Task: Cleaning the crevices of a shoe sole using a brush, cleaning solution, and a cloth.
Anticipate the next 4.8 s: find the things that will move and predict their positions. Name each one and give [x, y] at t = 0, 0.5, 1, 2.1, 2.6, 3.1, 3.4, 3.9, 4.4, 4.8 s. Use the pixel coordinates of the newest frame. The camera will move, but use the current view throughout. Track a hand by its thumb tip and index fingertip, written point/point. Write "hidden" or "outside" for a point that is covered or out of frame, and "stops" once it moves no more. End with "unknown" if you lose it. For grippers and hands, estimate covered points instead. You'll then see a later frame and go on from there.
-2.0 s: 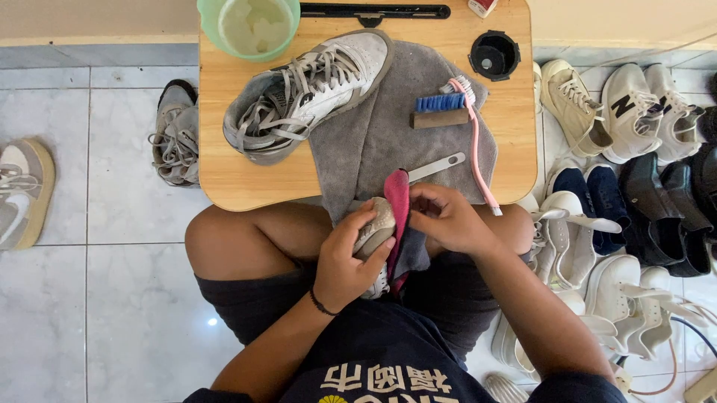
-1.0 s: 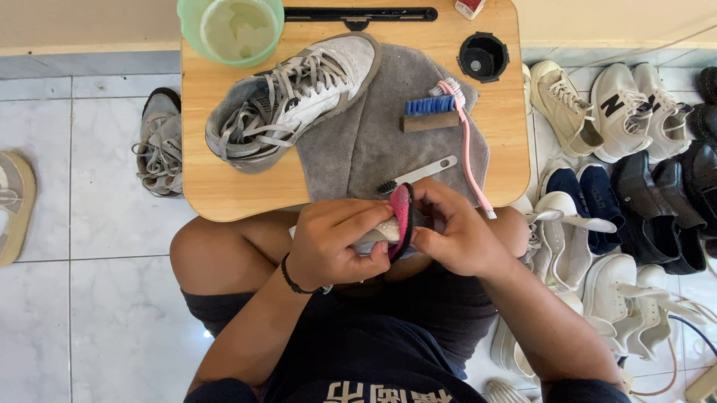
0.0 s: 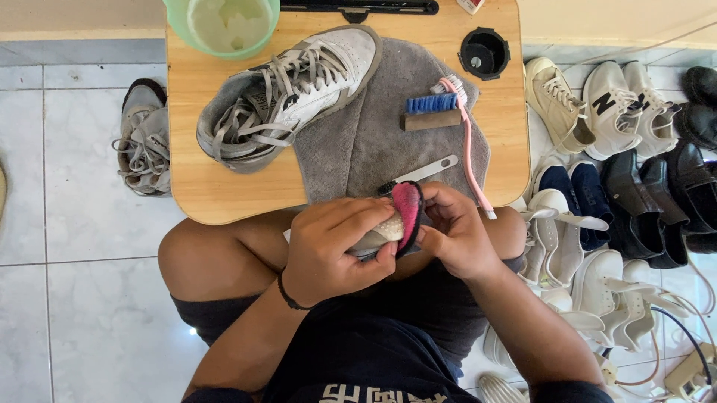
white and grey sneaker: [373, 237] [378, 241] [381, 240] [379, 238] [372, 237] [358, 230] [356, 230] [353, 217] [353, 195] [349, 184]
pink and grey cloth with black trim: [408, 216] [409, 216] [410, 217] [406, 214] [404, 215] [411, 220] [404, 220] [403, 205] [405, 179] [398, 178]
left hand: [396, 239]/[395, 214] [405, 236]/[404, 216] [402, 233]/[405, 215] [400, 230]/[403, 212] [395, 231]/[398, 211] [376, 229]/[374, 208] [374, 230]/[374, 209] [379, 210]/[383, 190] [381, 188]/[388, 166] [375, 175]/[378, 156]
right hand: [407, 233]/[408, 207] [414, 235]/[415, 216] [420, 237]/[424, 217] [413, 221]/[417, 217] [389, 241]/[408, 223] [403, 238]/[417, 233] [395, 240]/[406, 229] [393, 217]/[402, 205] [396, 190]/[401, 175] [393, 181]/[398, 178]

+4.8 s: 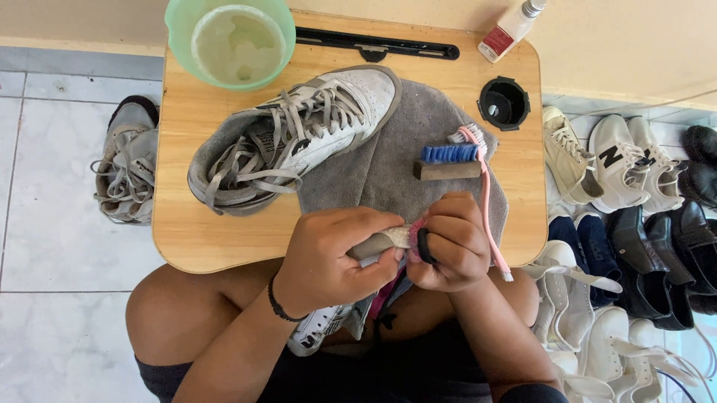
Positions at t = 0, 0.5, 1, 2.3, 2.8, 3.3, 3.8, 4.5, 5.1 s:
white and grey sneaker: [367, 255] [368, 250] [368, 258] [369, 260] [368, 257] [369, 262] [362, 257] [350, 253] [347, 252]
pink and grey cloth with black trim: [421, 244] [406, 263] [419, 248] [422, 243] [419, 244] [414, 277] [431, 251] [410, 232] [403, 243]
left hand: [399, 247]/[405, 224] [395, 245]/[404, 221] [395, 256]/[401, 231] [403, 254]/[408, 234] [403, 252]/[408, 226] [393, 255]/[396, 229] [387, 252]/[391, 227] [380, 249]/[382, 224] [378, 249]/[380, 219]
right hand: [415, 247]/[422, 245] [398, 275]/[411, 274] [411, 261]/[421, 247] [413, 259]/[422, 239] [415, 255]/[420, 243] [451, 279]/[449, 266] [432, 251]/[455, 240] [398, 260]/[394, 249] [395, 257]/[402, 246]

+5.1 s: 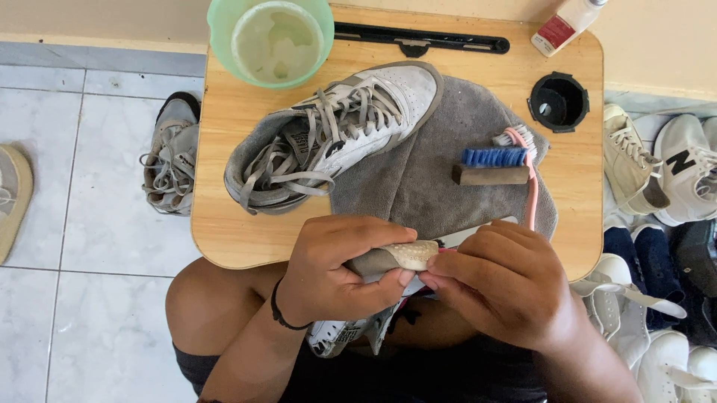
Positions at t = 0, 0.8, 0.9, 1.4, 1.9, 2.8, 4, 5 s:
white and grey sneaker: [376, 270] [384, 277] [384, 277] [385, 277] [388, 280] [393, 281] [392, 281] [403, 278]
pink and grey cloth with black trim: [437, 263] [457, 272] [458, 277] [455, 266] [450, 258] [458, 265] [473, 285] [469, 265]
left hand: [409, 268]/[413, 236] [417, 276]/[418, 242] [416, 275]/[417, 244] [417, 276]/[418, 247] [422, 282]/[422, 252] [425, 280]/[426, 251] [420, 280]/[423, 251] [435, 279]/[441, 249]
right hand: [427, 278]/[436, 266] [437, 285]/[439, 278] [436, 284]/[440, 273] [438, 282]/[444, 275] [442, 295]/[444, 280] [440, 289]/[449, 281] [507, 281]/[537, 307] [528, 258]/[492, 260]

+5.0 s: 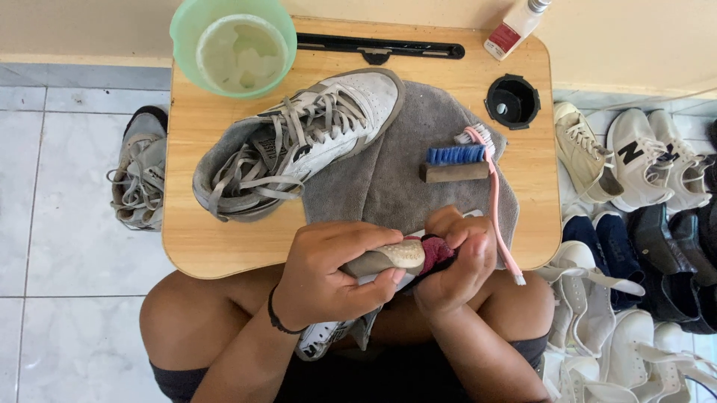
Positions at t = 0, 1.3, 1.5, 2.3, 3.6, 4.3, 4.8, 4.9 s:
white and grey sneaker: [370, 269] [355, 271] [353, 270] [342, 266] [242, 384] outside outside outside
pink and grey cloth with black trim: [435, 254] [410, 265] [403, 267] [387, 256] outside [405, 293] [419, 299] [416, 299]
left hand: [399, 267]/[403, 239] [381, 262]/[387, 237] [384, 265]/[387, 239] [376, 256]/[378, 230] outside/[202, 294] outside/[187, 348] outside/[169, 349] outside/[165, 343]
right hand: [486, 242]/[455, 248] [390, 269]/[410, 255] [390, 273]/[403, 259] [381, 272]/[383, 250] [293, 356]/[332, 313] [338, 282]/[347, 265] [325, 269]/[333, 260] [324, 270]/[333, 262]

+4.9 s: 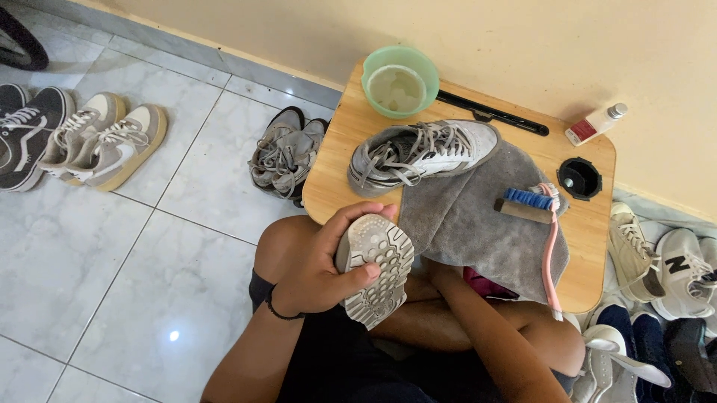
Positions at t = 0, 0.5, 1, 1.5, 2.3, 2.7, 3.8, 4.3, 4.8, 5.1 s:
white and grey sneaker: [374, 270] [375, 269] [385, 266] [426, 265] [431, 256] [424, 247] [423, 238] [427, 245] [419, 254] [404, 244]
pink and grey cloth with black trim: [484, 283] [477, 282] [438, 287] [456, 270] stops
wooden brush with blue bristles: [525, 205] [525, 205] [525, 205] [524, 204] [498, 265] [433, 255] [439, 233] [456, 225] [462, 150] [399, 79]
left hand: [381, 273]/[383, 207] [374, 258]/[373, 203] [379, 251]/[378, 203] [433, 263]/[433, 217] [443, 260]/[435, 224] [446, 246]/[439, 215] [441, 241]/[442, 225] [444, 241]/[446, 215] [430, 247]/[427, 217] [416, 239]/[416, 213]
right hand: [400, 255]/[405, 255] [412, 251]/[413, 256] [427, 288]/[428, 283] [498, 218]/[537, 203] [595, 308]/[503, 252] [416, 256]/[441, 249] [422, 234]/[443, 236] [454, 215]/[462, 219] [457, 130]/[468, 137] [380, 78]/[404, 68]

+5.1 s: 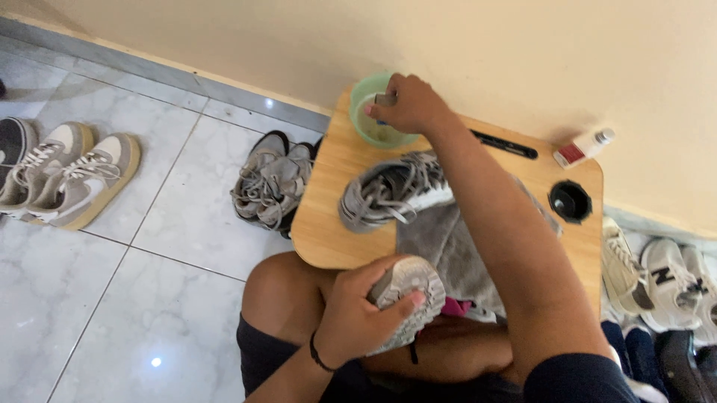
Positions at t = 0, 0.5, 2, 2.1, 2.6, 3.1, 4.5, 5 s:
white and grey sneaker: [406, 300] [395, 292] [418, 305] [430, 302] [448, 297] [449, 298] [453, 289] [454, 297]
wooden brush with blue bristles: [385, 106] [378, 104] [452, 290] [470, 290] [484, 281] [477, 287] [482, 287] [480, 301]
left hand: [418, 295]/[415, 264] [408, 287]/[407, 259] [437, 305]/[434, 269] [443, 304]/[439, 269] [463, 299]/[457, 268] [470, 298]/[466, 269] [484, 306]/[471, 274] [481, 325]/[464, 287]
right hand: [367, 109]/[391, 97] [362, 111]/[382, 98] [447, 290]/[452, 283] [467, 299]/[473, 282] [493, 265]/[483, 268] [483, 287]/[475, 279] [491, 298]/[478, 288] [491, 325]/[477, 303]

